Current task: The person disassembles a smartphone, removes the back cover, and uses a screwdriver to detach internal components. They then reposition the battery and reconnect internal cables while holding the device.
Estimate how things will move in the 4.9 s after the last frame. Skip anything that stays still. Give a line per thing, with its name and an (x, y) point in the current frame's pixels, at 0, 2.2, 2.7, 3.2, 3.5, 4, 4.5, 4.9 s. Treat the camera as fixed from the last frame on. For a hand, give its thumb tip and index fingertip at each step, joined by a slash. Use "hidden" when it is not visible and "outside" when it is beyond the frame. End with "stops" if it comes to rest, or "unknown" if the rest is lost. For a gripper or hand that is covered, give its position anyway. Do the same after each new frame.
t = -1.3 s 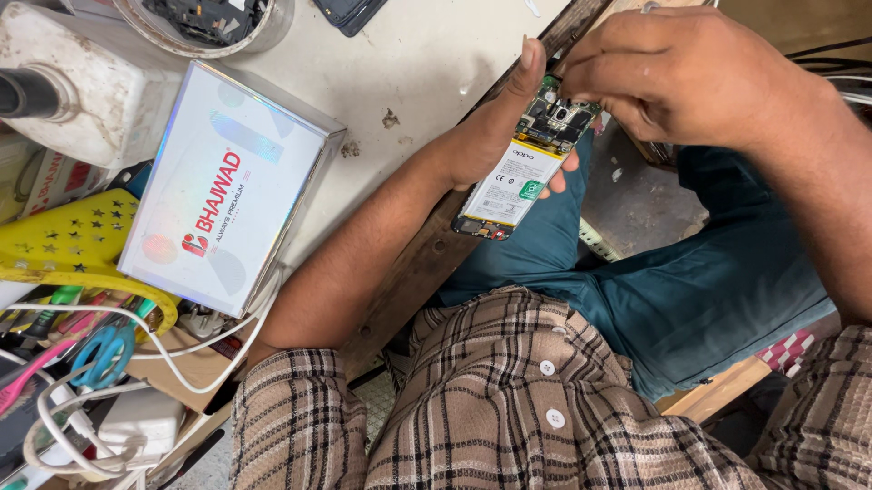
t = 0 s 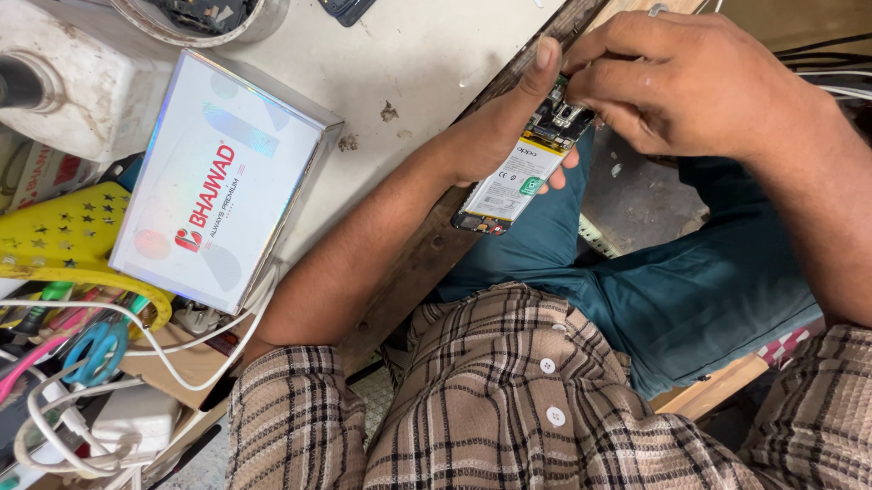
opened OPPO smartphone with exposed battery: (525, 158) (455, 52) (453, 44) stops
left hand: (537, 60)/(582, 120) (325, 27)/outside (316, 24)/outside (319, 27)/outside (319, 26)/outside (315, 22)/outside (316, 19)/outside (320, 15)/outside

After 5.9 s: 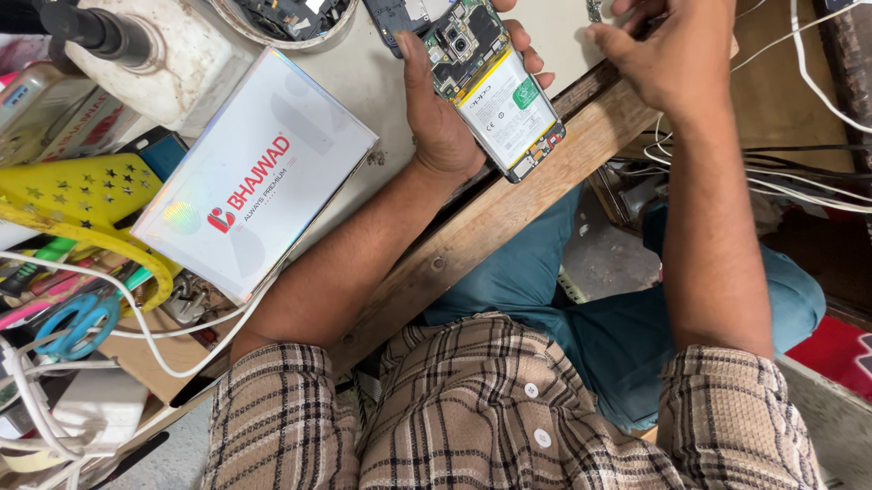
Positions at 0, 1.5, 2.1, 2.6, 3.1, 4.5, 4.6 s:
opened OPPO smartphone with exposed battery: (492, 90) (525, 96) (526, 111) (524, 117) (533, 115) (543, 111) (547, 111)
left hand: (393, 44)/(504, 20) (446, 48)/(551, 41) (463, 57)/(553, 61) (458, 55)/(542, 54) (461, 56)/(568, 57) (477, 73)/(564, 55) (478, 73)/(565, 56)
right hand: (606, 31)/(628, 12) (565, 71)/(573, 56) (531, 63)/(541, 66) (541, 63)/(544, 66) (558, 72)/(581, 67) (528, 98)/(545, 109) (537, 95)/(554, 106)

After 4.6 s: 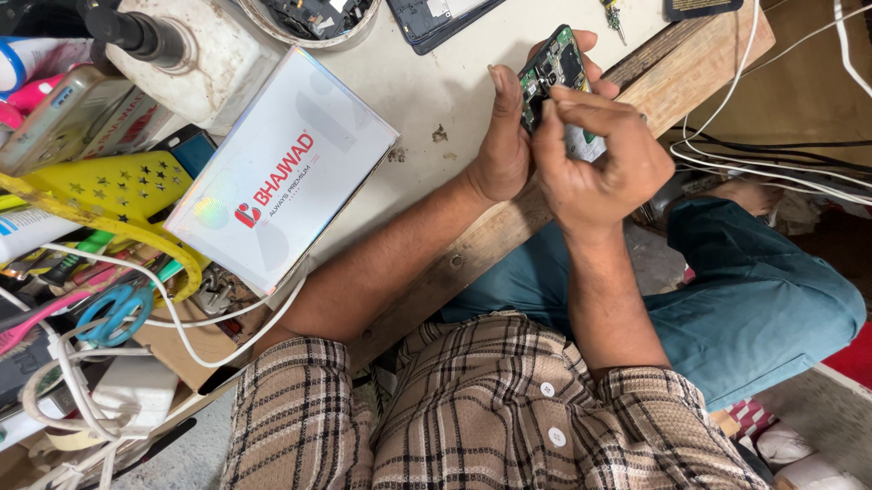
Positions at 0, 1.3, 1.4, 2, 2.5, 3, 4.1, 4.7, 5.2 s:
opened OPPO smartphone with exposed battery: (564, 112) (614, 289) (632, 307) (658, 323) (660, 321) (680, 327) (716, 324) (722, 324) (719, 331)
left hand: (493, 76)/(583, 54) (599, 201)/(658, 236) (619, 220)/(674, 254) (651, 248)/(692, 277) (654, 248)/(695, 284) (681, 258)/(720, 288) (725, 289)/(747, 271) (734, 305)/(746, 267) (724, 293)/(742, 272)
right hand: (553, 98)/(570, 108) (677, 259)/(692, 260) (687, 279)/(704, 282) (728, 314)/(748, 319) (726, 310)/(743, 315) (725, 306)/(735, 313) (720, 302)/(730, 314) (719, 305)/(735, 316) (756, 311)/(765, 314)

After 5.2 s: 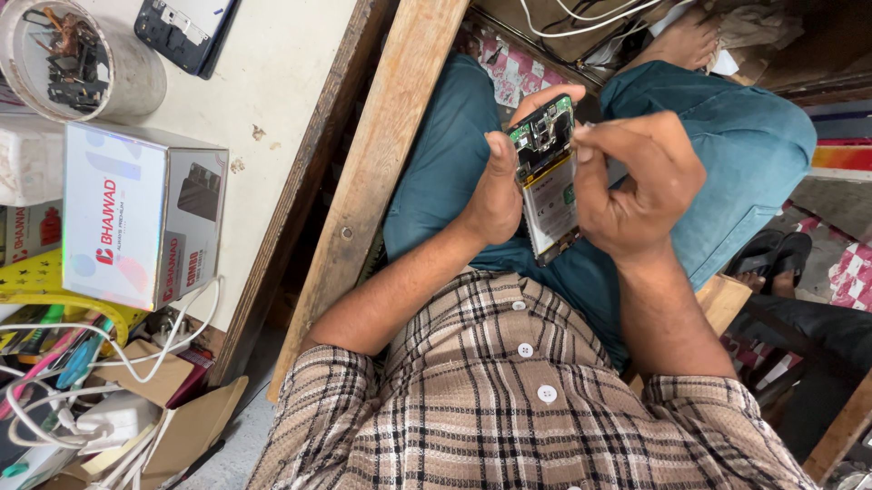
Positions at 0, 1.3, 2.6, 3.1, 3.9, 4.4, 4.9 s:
opened OPPO smartphone with exposed battery: (548, 178) (551, 167) (447, 180) (476, 180) (566, 165) (566, 166) (569, 154)
left hand: (490, 143)/(570, 98) (523, 163)/(575, 88) (339, 131)/(472, 97) (392, 106)/(512, 91) (501, 85)/(607, 94) (501, 94)/(601, 97) (516, 112)/(600, 96)
right hand: (583, 135)/(584, 135) (556, 138)/(568, 134) unknown

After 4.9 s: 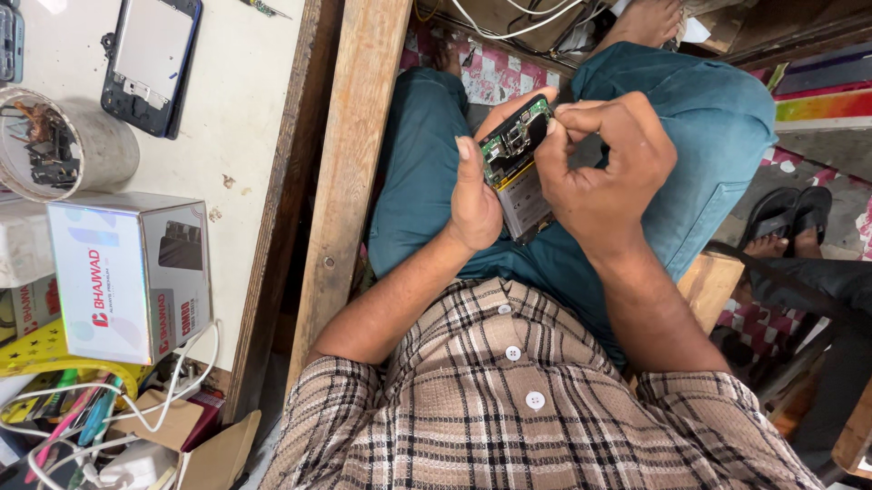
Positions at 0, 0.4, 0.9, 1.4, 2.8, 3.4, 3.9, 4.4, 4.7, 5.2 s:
small thin metal pin tool: (550, 116) (549, 115) (552, 114) (556, 119) (562, 124) hidden hidden (560, 120) (562, 120) (592, 113)
left hand: (455, 139)/(543, 104) (467, 143)/(541, 100) (454, 130)/(544, 107) (446, 114)/(547, 108) (446, 96)/(556, 97) (459, 116)/(553, 98) (476, 110)/(551, 91) (453, 86)/(556, 101) (453, 81)/(559, 98) (442, 90)/(550, 96)
right hand: (557, 120)/(570, 122) (555, 120)/(566, 121) (561, 115)/(566, 117) (565, 116)/(570, 117) (572, 129)/(581, 127) (573, 129)/(587, 132) (572, 113)/(579, 117) (566, 124)/(570, 115) (566, 129)/(570, 120) (603, 111)/(606, 110)

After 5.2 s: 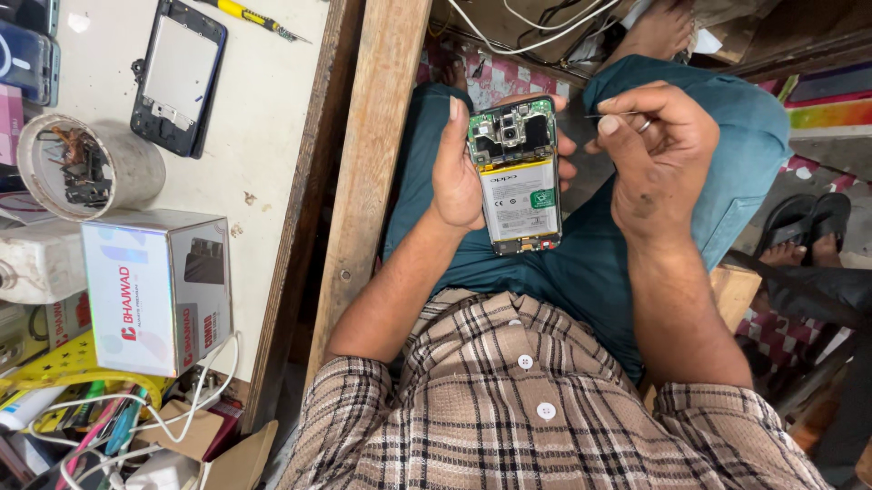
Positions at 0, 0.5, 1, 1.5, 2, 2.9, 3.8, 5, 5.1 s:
opened OPPO smartphone with exposed battery: (518, 176) (516, 168) (520, 172) (518, 180) (515, 185) (517, 239) stops
small thin metal pin tool: (598, 116) (561, 113) (573, 108) (555, 110) (541, 124) hidden hidden (557, 187) (553, 187)
left hand: (447, 97)/(555, 100) (439, 104)/(543, 97) (447, 97)/(551, 96) (441, 104)/(546, 104) (446, 106)/(545, 105) (488, 167)/(556, 201) (496, 164)/(560, 201) (484, 161)/(556, 188) (483, 160)/(555, 187)
right hand: (609, 113)/(612, 112) (574, 114)/(583, 111) (590, 95)/(580, 97) (571, 101)/(567, 96) (560, 116)/(553, 113) (564, 196)/(552, 186) (563, 197)/(558, 183) (575, 177)/(563, 172) (579, 177)/(567, 174)

